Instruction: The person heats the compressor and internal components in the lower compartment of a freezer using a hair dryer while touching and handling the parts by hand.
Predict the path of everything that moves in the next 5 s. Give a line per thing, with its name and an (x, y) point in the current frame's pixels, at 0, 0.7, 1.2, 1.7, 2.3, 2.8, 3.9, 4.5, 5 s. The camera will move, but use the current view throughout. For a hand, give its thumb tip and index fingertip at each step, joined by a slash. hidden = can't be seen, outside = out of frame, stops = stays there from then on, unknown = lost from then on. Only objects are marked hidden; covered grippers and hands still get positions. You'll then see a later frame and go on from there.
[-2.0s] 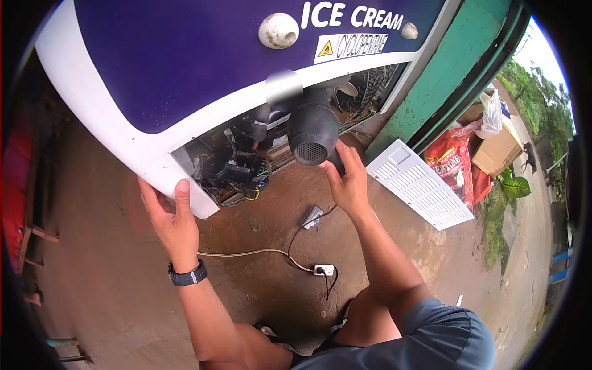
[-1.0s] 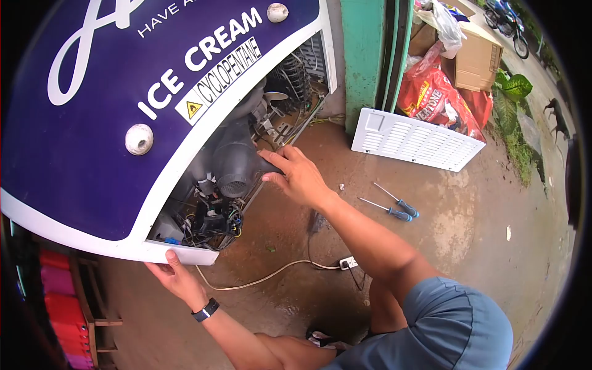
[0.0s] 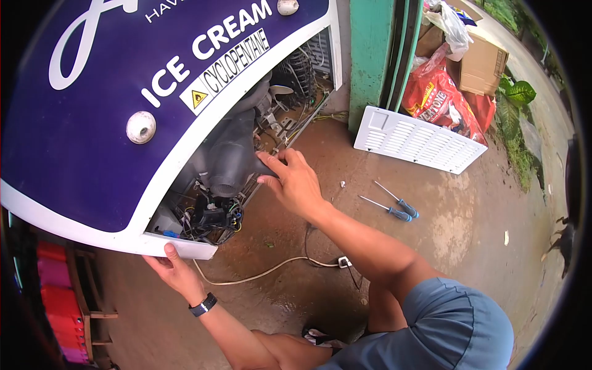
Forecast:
black hair dryer: (229, 162) (228, 161) (236, 163) (267, 153) (302, 127) (311, 117) (308, 123) (310, 119) (290, 141)
right hand: (262, 180)/(261, 154) (265, 178)/(263, 151) (271, 177)/(271, 154) (288, 177)/(291, 156) (299, 163)/(302, 144) (304, 153)/(303, 142) (304, 163)/(305, 137) (301, 159)/(303, 149) (299, 169)/(299, 147)

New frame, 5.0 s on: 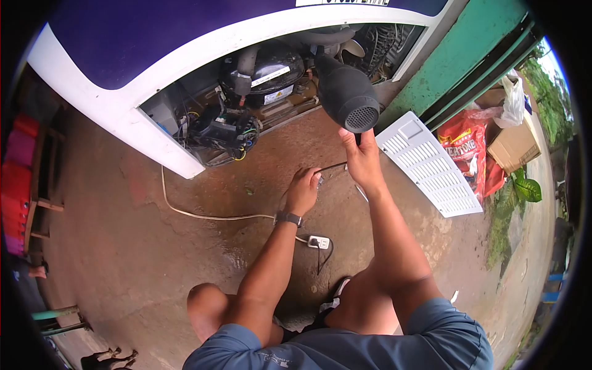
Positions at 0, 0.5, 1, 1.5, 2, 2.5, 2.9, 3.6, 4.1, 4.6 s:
black hair dryer: (348, 96) (364, 91) (361, 90) (359, 85) (351, 83) (346, 79) (344, 78) (335, 68) (289, 73) (291, 73)
left hand: (318, 173)/(317, 169) (323, 175)/(322, 173) (322, 183)/(320, 173) (325, 187)/(321, 174) (320, 191)/(316, 176) (317, 189)/(314, 173) (319, 191)/(315, 175) (307, 185)/(303, 159) unknown
right hand: (343, 128)/(351, 108) (352, 123)/(357, 109) (352, 123)/(356, 112) (350, 120)/(355, 107) (340, 117)/(347, 107) (334, 114)/(342, 103) (331, 113)/(341, 101) (328, 105)/(338, 98) (305, 103)/(321, 85) (314, 111)/(329, 93)

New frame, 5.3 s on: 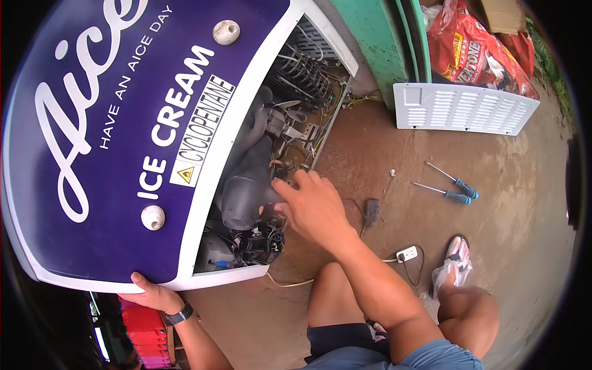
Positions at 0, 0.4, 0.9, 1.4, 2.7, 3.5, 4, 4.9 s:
black hair dryer: (245, 192) (245, 187) (249, 191) (250, 192) (256, 194) (278, 187) (297, 172) (333, 125)
right hand: (281, 206)/(279, 186) (284, 198)/(283, 176) (286, 201)/(284, 180) (287, 202)/(284, 179) (294, 205)/(290, 181) (316, 198)/(311, 175) (332, 186)/(326, 162) (336, 159)/(332, 144)

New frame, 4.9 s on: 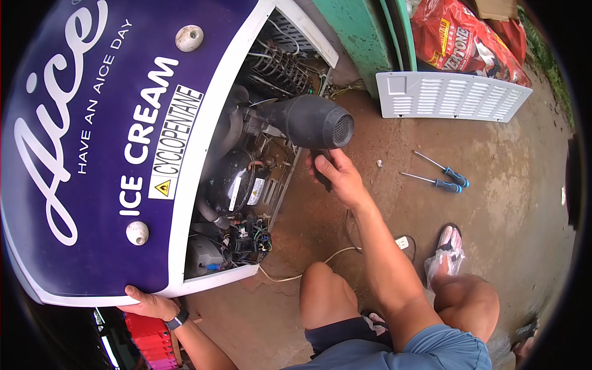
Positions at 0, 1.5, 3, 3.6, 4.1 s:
black hair dryer: (311, 122) (316, 126) (312, 127) (319, 128) (343, 130)
right hand: (315, 158)/(311, 142) (321, 162)/(314, 151) (310, 165)/(307, 149) (313, 167)/(308, 152) (330, 163)/(331, 149)

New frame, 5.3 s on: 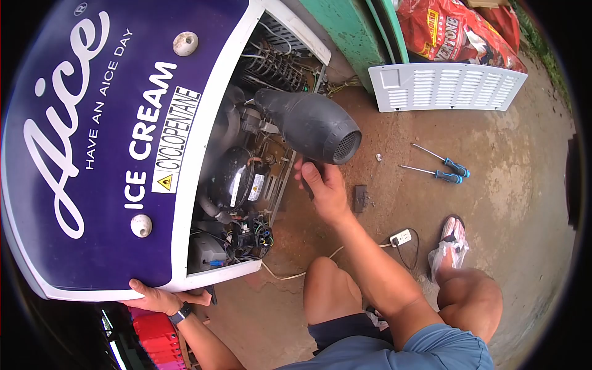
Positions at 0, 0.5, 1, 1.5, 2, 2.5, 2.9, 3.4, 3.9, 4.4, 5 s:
black hair dryer: (315, 128) (306, 140) (304, 144) (305, 151) (300, 157) (295, 149) (294, 154) (286, 150) (292, 145) (293, 147) (297, 147)
right hand: (305, 165)/(301, 155) (297, 176)/(297, 165) (297, 179)/(300, 167) (298, 183)/(297, 173) (292, 188)/(290, 179) (287, 181)/(286, 170) (288, 183)/(286, 173) (280, 183)/(283, 165) (286, 177)/(287, 165) (290, 179)/(293, 163) (292, 181)/(296, 166)

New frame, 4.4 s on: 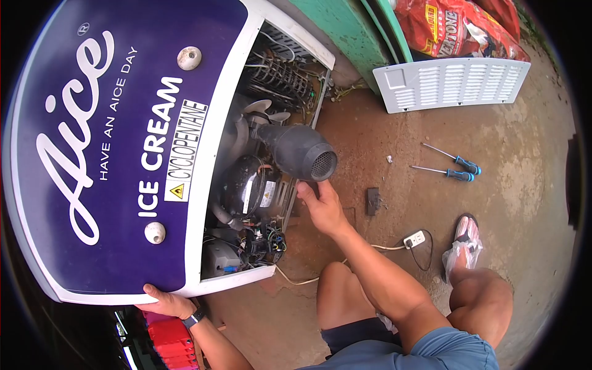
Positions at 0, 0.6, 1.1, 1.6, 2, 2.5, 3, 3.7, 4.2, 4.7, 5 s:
black hair dryer: (302, 153) (305, 152) (283, 178) (289, 172) (303, 134) (309, 124) (310, 121) (311, 117) (313, 112) (313, 108) (311, 116)
left hand: (143, 284)/(130, 287) (143, 284)/(130, 288) (145, 280)/(129, 290) (243, 258)/(228, 236) (271, 150)/(249, 137) (270, 137)/(253, 137) (267, 139)/(253, 137) (267, 141)/(239, 119) (259, 127)/(239, 115) (248, 116)/(247, 122) (248, 116)/(245, 121)
right hand: (299, 185)/(303, 169) (301, 186)/(305, 172) (296, 206)/(297, 179) (301, 203)/(299, 177) (312, 172)/(314, 149) (319, 161)/(318, 137) unknown

